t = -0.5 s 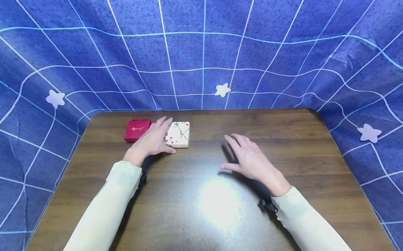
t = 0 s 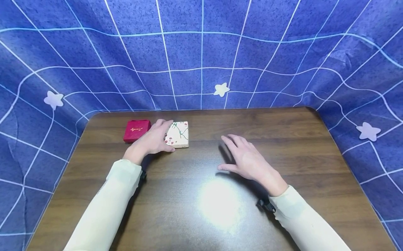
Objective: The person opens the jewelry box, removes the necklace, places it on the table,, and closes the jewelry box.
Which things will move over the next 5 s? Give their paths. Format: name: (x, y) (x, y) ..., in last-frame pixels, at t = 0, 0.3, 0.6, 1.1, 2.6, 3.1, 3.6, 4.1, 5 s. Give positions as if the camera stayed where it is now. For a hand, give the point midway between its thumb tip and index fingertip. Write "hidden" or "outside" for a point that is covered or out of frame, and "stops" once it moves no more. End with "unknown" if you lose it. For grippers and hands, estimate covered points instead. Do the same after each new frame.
white floral box lid: (177, 134) (177, 133) (178, 133) (181, 135) (208, 151) (212, 154) (216, 155) stops
left hand: (170, 135) (169, 134) (169, 135) (172, 136) (196, 152) (202, 155) (205, 156) (206, 156) (202, 157)

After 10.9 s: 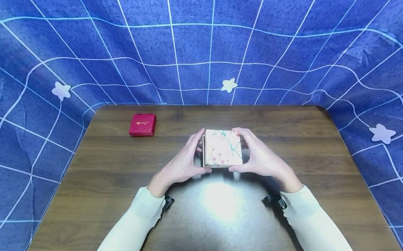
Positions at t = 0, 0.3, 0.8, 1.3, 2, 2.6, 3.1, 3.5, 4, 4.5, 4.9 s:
white floral box lid: (224, 148) (225, 147) (228, 147) (242, 146) (265, 148) (276, 148) (279, 149) (282, 150) (284, 151) stops
cream jewelry box base: (205, 153) (205, 152) (207, 151) (216, 151) stops
black necklace display pad: hidden hidden (207, 150) (214, 151) stops
right hand: (226, 150) (228, 149) (233, 148) (247, 144) (268, 147) (279, 148) (281, 150) (284, 150) (286, 152) stops

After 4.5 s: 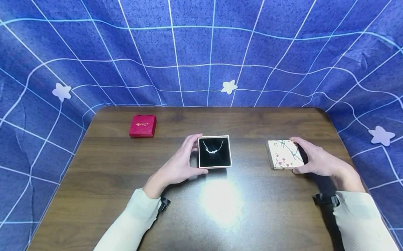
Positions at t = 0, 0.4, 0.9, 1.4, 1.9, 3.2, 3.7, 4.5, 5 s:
cream jewelry box base: (215, 152) (215, 152) (215, 153) (215, 153) (216, 153) (216, 155) (216, 158) (214, 163) (214, 166)
black necklace display pad: (215, 153) (215, 153) (215, 153) (215, 153) (216, 154) (216, 155) (216, 158) (215, 163) (214, 166)
silver necklace: (213, 152) (213, 152) (214, 152) (214, 152) (214, 153) (215, 155) (214, 158) (213, 163) (213, 165)
left hand: (201, 153) (202, 153) (202, 154) (202, 154) (203, 154) (203, 156) (201, 159) (200, 164) (200, 166)
right hand: (287, 156) (287, 155) (282, 148) (267, 147) (249, 149) (225, 155) (224, 158) (222, 163) (221, 165)

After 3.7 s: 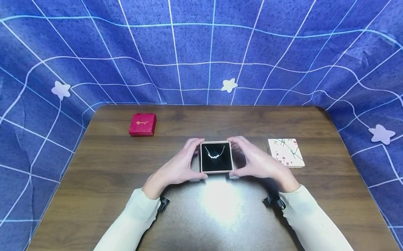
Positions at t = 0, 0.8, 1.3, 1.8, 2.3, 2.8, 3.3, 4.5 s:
cream jewelry box base: (216, 157) (212, 162) (211, 164) (209, 169) stops
black necklace display pad: (216, 157) (214, 162) stops
silver necklace: (214, 156) (213, 161) (213, 164) (213, 165) stops
left hand: (201, 157) (200, 162) (200, 165) stops
right hand: (224, 156) (222, 161) (221, 163) (222, 164) (219, 157) stops

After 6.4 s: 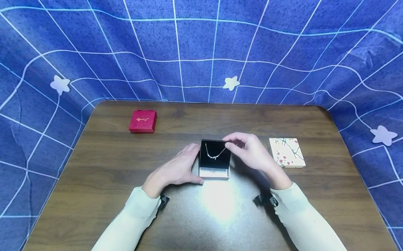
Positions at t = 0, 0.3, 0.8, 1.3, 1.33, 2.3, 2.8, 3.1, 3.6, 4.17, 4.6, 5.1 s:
silver necklace: (214, 157) (214, 156) (215, 157) (215, 156) (215, 156) (213, 155) (211, 155) (211, 155) (211, 153) (211, 146) (210, 139) (208, 136)
left hand: (201, 165) (201, 161) (200, 150) (202, 152) (202, 152) (201, 153) stops
right hand: (220, 143) (221, 142) (221, 142) (221, 140) (221, 140) (211, 156) (210, 158) (210, 157) (213, 153) (212, 146) (209, 139) (206, 134)

